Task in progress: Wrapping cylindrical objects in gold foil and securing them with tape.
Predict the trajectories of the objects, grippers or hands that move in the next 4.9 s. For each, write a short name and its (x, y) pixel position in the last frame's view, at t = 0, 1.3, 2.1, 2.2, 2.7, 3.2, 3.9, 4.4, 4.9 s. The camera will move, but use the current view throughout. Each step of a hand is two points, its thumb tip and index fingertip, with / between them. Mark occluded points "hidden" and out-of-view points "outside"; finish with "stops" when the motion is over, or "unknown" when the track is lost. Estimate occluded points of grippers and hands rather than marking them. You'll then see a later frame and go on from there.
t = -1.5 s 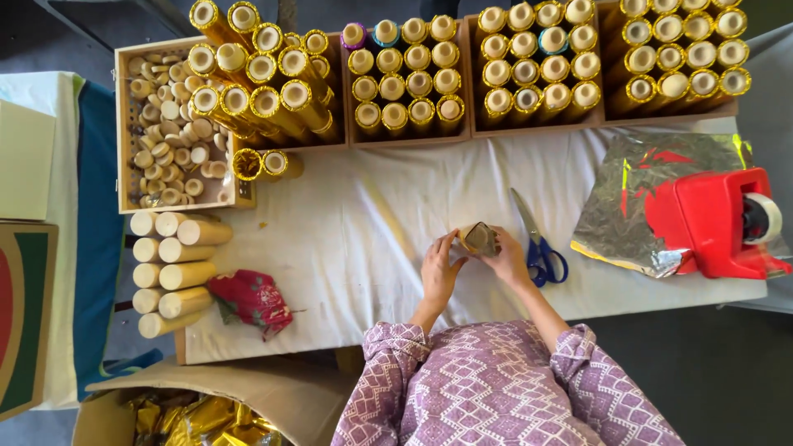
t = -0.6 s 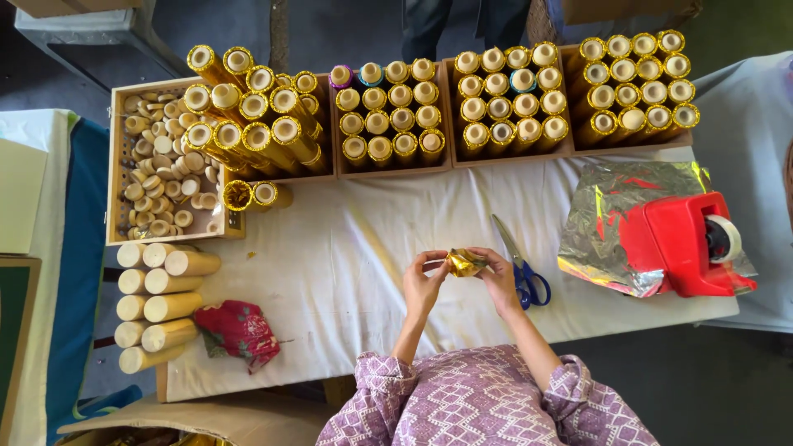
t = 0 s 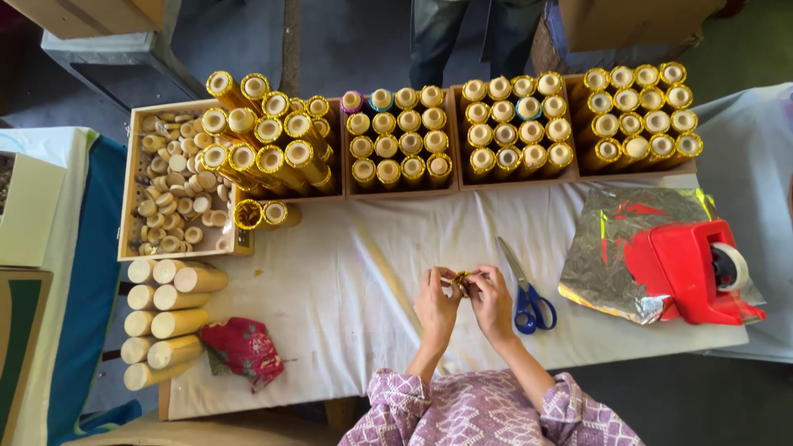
right hand: (472, 287)/(471, 280) (471, 283)/(466, 270) (468, 277)/(462, 269) (469, 275)/(463, 269) (472, 277)/(469, 271) (467, 280)/(465, 271) (451, 285)/(449, 271) (461, 270)/(452, 270) (467, 279)/(466, 266)

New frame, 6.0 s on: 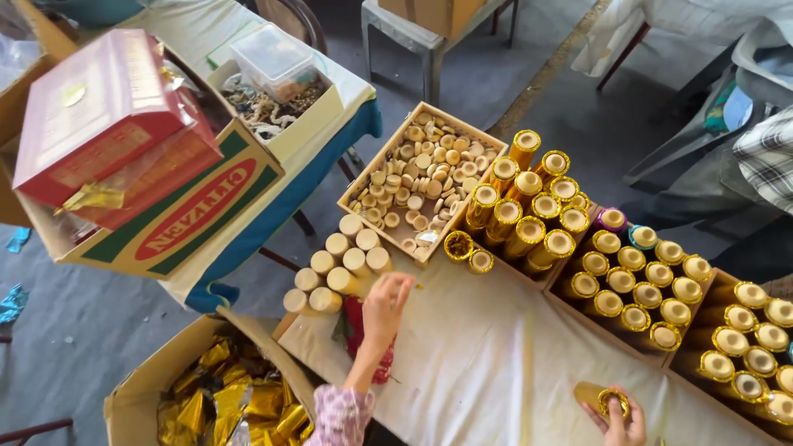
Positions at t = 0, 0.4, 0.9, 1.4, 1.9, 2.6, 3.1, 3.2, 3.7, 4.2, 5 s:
gold foil-wrapped cylinder: (601, 399) (594, 406) (580, 404) (580, 419) (592, 429) (585, 425) (588, 425) (586, 428) (592, 427) (585, 423) (587, 417)
small round wooden cap: hidden hidden hidden (486, 356) (593, 428) (589, 422) (591, 422) (590, 425) (595, 425) (588, 421) (589, 415)
left hand: (409, 282)/(409, 281) (409, 228)/(416, 222) (399, 226)/(398, 211) (489, 362)/(481, 340) (589, 440)/(591, 411) (581, 418)/(572, 390) (585, 420)/(573, 398) (586, 421)/(576, 402) (592, 426)/(581, 409) (587, 421)/(575, 406) outside/(603, 398)
right hand: (614, 399)/(616, 389) (608, 403)/(609, 393) (594, 405)/(596, 394) (585, 412)/(583, 401) (613, 425)/(595, 403) (599, 424)/(589, 404) (601, 425)/(592, 406) (600, 425)/(591, 405) (602, 425)/(592, 403) (599, 419)/(585, 399) (622, 419)/(574, 396)

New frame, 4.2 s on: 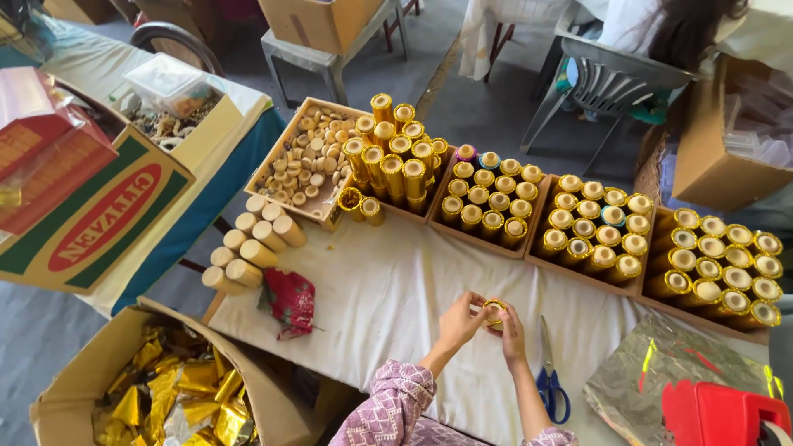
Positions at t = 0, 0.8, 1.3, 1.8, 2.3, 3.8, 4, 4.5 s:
gold foil-wrapped cylinder: (493, 315) (495, 311) (491, 307) (398, 221) (390, 212) stops
small round wooden cap: (493, 311) (494, 308) (491, 304) (401, 220) (392, 210) hidden (385, 205) (385, 205)
left hand: (490, 308)/(482, 302) (503, 327)/(498, 287) (490, 316)/(494, 295) (402, 238)/(402, 213) (395, 229)/(395, 205) (404, 229)/(394, 197) (387, 237)/(376, 213) (309, 304)/(296, 290)
right hand: (504, 309)/(494, 300) (524, 307)/(491, 305) (539, 307)/(506, 295) (539, 305)/(509, 295) (535, 305)/(511, 300) (520, 300)/(507, 298) (518, 299)/(505, 297) (510, 302)/(496, 301)

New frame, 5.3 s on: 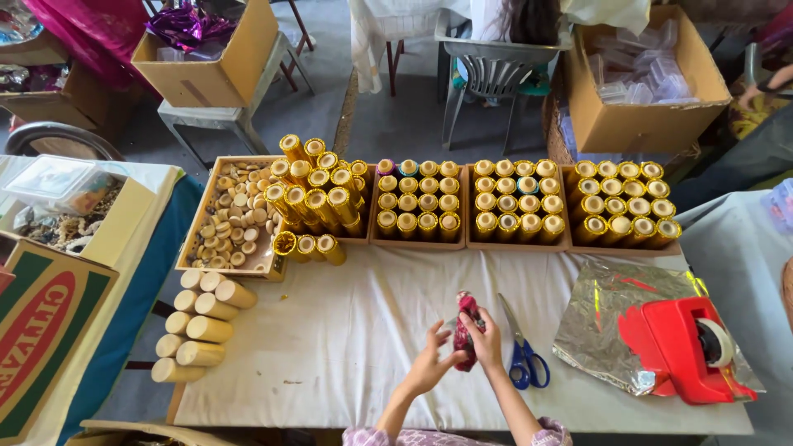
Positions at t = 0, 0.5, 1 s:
red patterned cloth: (466, 331) (465, 307) (469, 308)
left hand: (462, 357)/(438, 321) (333, 351)/(324, 338) (216, 353)/(155, 357)

